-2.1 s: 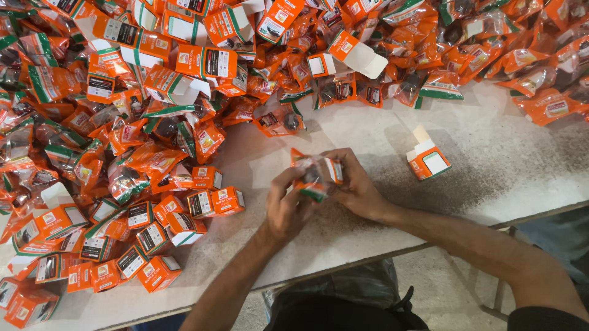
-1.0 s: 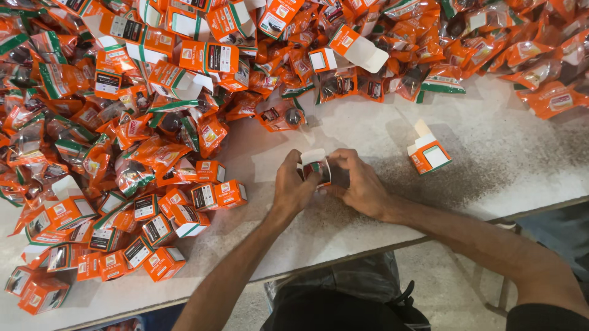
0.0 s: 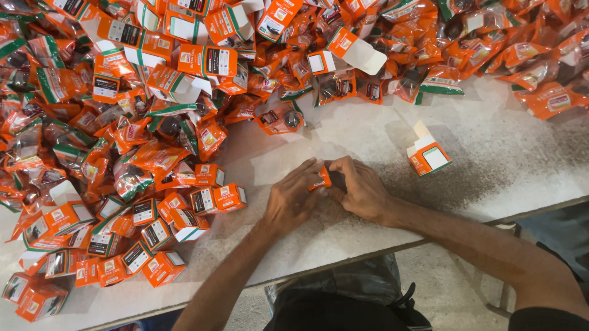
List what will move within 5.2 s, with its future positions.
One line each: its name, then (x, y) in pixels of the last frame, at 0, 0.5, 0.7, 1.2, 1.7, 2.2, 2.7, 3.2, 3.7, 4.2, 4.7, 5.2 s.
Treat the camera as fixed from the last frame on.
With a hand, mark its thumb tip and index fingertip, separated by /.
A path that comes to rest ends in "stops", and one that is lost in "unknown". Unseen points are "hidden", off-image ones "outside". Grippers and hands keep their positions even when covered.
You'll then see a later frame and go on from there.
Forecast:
small orange carton: (321, 177) (313, 183) (239, 204) (231, 196) (231, 196) (231, 196) (231, 196) (231, 196) (231, 196) (231, 196) (230, 189) hidden
small orange carton: (428, 157) (428, 157) (419, 153) (337, 165) (336, 171) (325, 174) (321, 175) (324, 176) (329, 177) (329, 180) (197, 231) hidden
orange and clear plastic packet: (282, 119) (282, 119) (282, 119) (288, 113) (299, 168) (327, 174) (322, 177) hidden hidden hidden hidden hidden
left hand: (322, 189)/(320, 177) (310, 200)/(315, 182) (250, 208)/(245, 190) (296, 128)/(289, 101) (302, 175)/(299, 163) (326, 191)/(330, 172) (320, 176)/(310, 158) (313, 172)/(314, 173) (328, 191)/(327, 175) (327, 207)/(325, 193) (213, 264)/(172, 249) (147, 272)/(60, 268)
right hand: (324, 192)/(335, 169) (336, 190)/(333, 160) (402, 162)/(425, 125) (337, 179)/(337, 149) (338, 192)/(345, 156) (330, 195)/(336, 166) (327, 198)/(334, 159) (331, 194)/(327, 170) (335, 192)/(343, 169) (332, 202)/(330, 161) (240, 241)/(207, 184) (187, 274)/(157, 230)

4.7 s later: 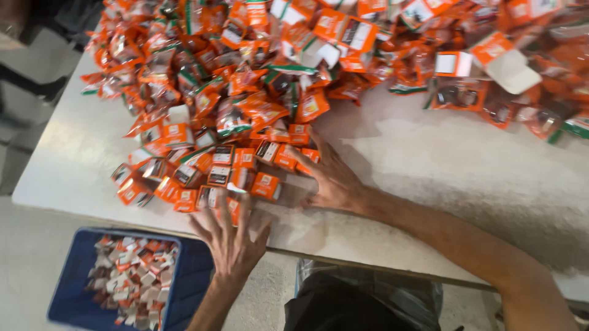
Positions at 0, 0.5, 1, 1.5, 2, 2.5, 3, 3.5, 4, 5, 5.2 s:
small orange carton: (306, 44) (306, 44) (306, 44) (303, 34) (457, 171) (439, 176) (423, 184) (416, 181) (420, 186) (418, 194) (422, 199)
orange and clear plastic packet: (456, 95) (456, 95) (456, 95) (456, 95) (459, 93) (408, 144) (432, 183) (418, 182) hidden hidden hidden
small orange carton: (497, 55) (497, 55) (497, 55) (497, 55) (497, 55) (478, 113) (461, 114) stops
small orange carton: (453, 64) (453, 64) (453, 64) (453, 64) (453, 64) (461, 85) (449, 88) stops
left hand: (268, 221)/(243, 194) (210, 204)/(153, 173) (161, 197)/(117, 163) (302, 34)/(295, 7) (439, 118)/(454, 99) (398, 151)/(407, 135) (416, 200)/(428, 177) (419, 175)/(418, 174) (405, 172)/(410, 176) (404, 212)/(408, 201) (399, 214)/(412, 200)
right hand: (298, 210)/(291, 148) (243, 220)/(235, 172) (215, 209)/(196, 172) (312, 201)/(303, 170) (440, 187)/(467, 157) (426, 198)/(446, 170) (413, 204)/(432, 175) (411, 204)/(435, 176) (412, 206)/(423, 185) (411, 213)/(433, 192) (419, 213)/(428, 185)

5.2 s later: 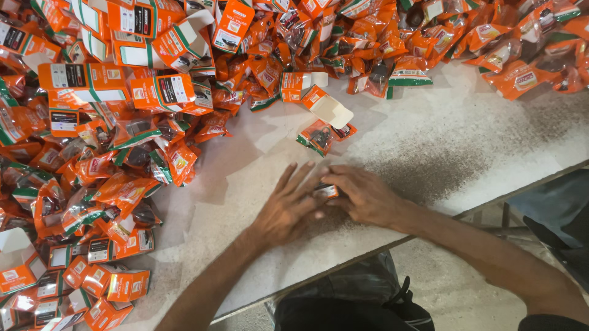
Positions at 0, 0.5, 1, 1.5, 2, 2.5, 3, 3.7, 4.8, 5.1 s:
small orange carton: (327, 191) (454, 86) stops
small orange carton: (321, 103) (369, 111) (349, 156) (311, 174) (310, 174) (310, 174) (314, 176) (397, 105) (418, 104) (418, 104)
orange and clear plastic packet: (324, 136) (339, 126) (318, 133) (314, 178) (312, 175) hidden hidden hidden hidden hidden
small orange carton: (297, 86) (297, 86) (297, 86) (297, 86) (297, 86) (297, 86) (297, 86) (306, 80) (315, 171) (312, 168)
orange and clear plastic packet: hidden hidden hidden hidden hidden hidden hidden hidden (276, 168) (309, 171)
left hand: (318, 212)/(321, 195) (343, 132)/(350, 101) (313, 145)/(312, 129) (311, 192)/(314, 173) (309, 170)/(308, 166) (309, 173)/(308, 170) (314, 188)/(313, 174) (289, 110)/(303, 77) (286, 179)/(278, 169) (311, 188)/(309, 175)
right hand: (334, 201)/(326, 175) (357, 164)/(378, 123) (352, 176)/(360, 149) (328, 193)/(320, 165) (321, 196)/(320, 166) (323, 192)/(316, 172) (324, 190)/(330, 164) (349, 163)/(355, 129) (320, 190)/(321, 159) (320, 194)/(317, 161)

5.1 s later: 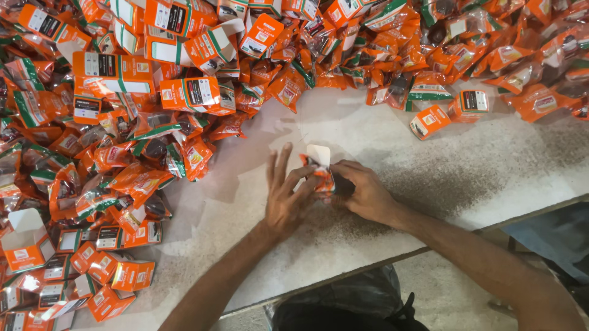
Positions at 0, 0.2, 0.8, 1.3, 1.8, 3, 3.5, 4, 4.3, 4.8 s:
small orange carton: (321, 175) (320, 178) (318, 179) (322, 183) (326, 184) (401, 114) stops
small orange carton: hidden hidden hidden hidden hidden (321, 186) (336, 143) (318, 157) (303, 170) (304, 169)
small orange carton: hidden hidden hidden hidden hidden (293, 174) (278, 183) (262, 193) stops
left hand: (319, 195)/(318, 182) (320, 195)/(323, 183) (313, 176)/(315, 176) (320, 187)/(323, 169) (322, 203)/(318, 194) (253, 180)/(249, 159) (288, 142)/(292, 122) (270, 14)/outside (274, 40)/(257, 20) (232, 114)/(221, 52)
right hand: (327, 201)/(327, 169) (326, 203)/(324, 170) (327, 200)/(324, 175) (327, 198)/(336, 175) (328, 197)/(338, 170) (323, 206)/(328, 170) (329, 160)/(340, 140) (315, 174)/(323, 147) (300, 189)/(301, 155) (305, 189)/(310, 157)

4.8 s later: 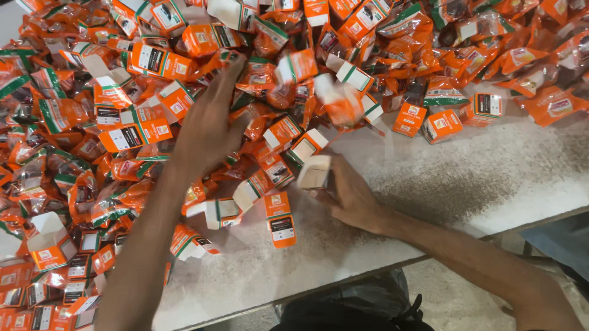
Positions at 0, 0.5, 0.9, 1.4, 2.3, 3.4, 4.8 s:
small orange carton: (315, 173) (290, 144) (278, 139) (415, 28) (436, 51) stops
small orange carton: (280, 219) (262, 203) (237, 191) (223, 183) stops
small orange carton: hidden hidden hidden hidden (336, 198) (330, 200) (333, 213)
orange and clear plastic packet: hidden hidden hidden (338, 121) (335, 220) (330, 200) hidden
left hand: (246, 120)/(235, 62) (251, 185)/(241, 156) (223, 174)/(226, 142) (329, 136)/(332, 130) (332, 223)/(331, 205) (334, 207)/(315, 185) (334, 238)/(330, 222)
right hand: (315, 193)/(321, 161) (278, 156)/(298, 132) (268, 154)/(284, 130) (393, 49)/(441, 13) (343, 214)/(343, 183) (338, 215)/(350, 178) (340, 225)/(338, 202)

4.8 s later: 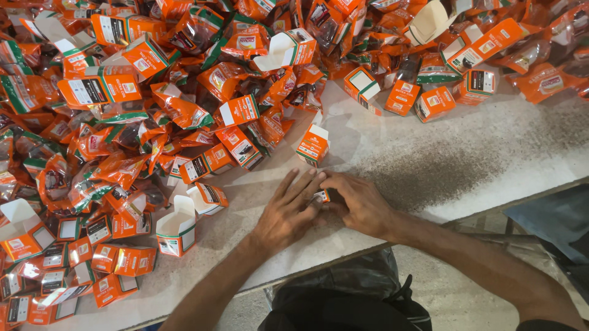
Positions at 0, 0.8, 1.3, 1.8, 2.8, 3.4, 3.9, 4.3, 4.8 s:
small orange carton: (320, 195) (433, 118) stops
small orange carton: (313, 144) (334, 173) (331, 184) (329, 179) (328, 187) (329, 183) (479, 145) stops
orange and clear plastic packet: (271, 126) (271, 126) (328, 198) (330, 184) hidden hidden hidden hidden hidden
small orange carton: (488, 44) (488, 44) (488, 44) (488, 44) (488, 44) (488, 44) (461, 93) (369, 164) (341, 177)
orange and clear plastic packet: hidden hidden (284, 119) (284, 119) (284, 119) (284, 119) (284, 119) (287, 117) (304, 141)
left hand: (322, 220)/(317, 204) (283, 141)/(278, 113) (320, 207)/(319, 201) (324, 182)/(317, 163) (324, 195)/(327, 175) (327, 207)/(329, 192) (445, 87)/(452, 72) (310, 126)/(295, 101) (304, 158)/(301, 130)
right hand: (328, 207)/(325, 184) (333, 195)/(338, 161) (337, 200)/(334, 172) (333, 205)/(331, 170) (333, 201)/(342, 179) (339, 203)/(338, 195) (400, 168)/(435, 138) (353, 185)/(368, 150) (337, 199)/(348, 169)

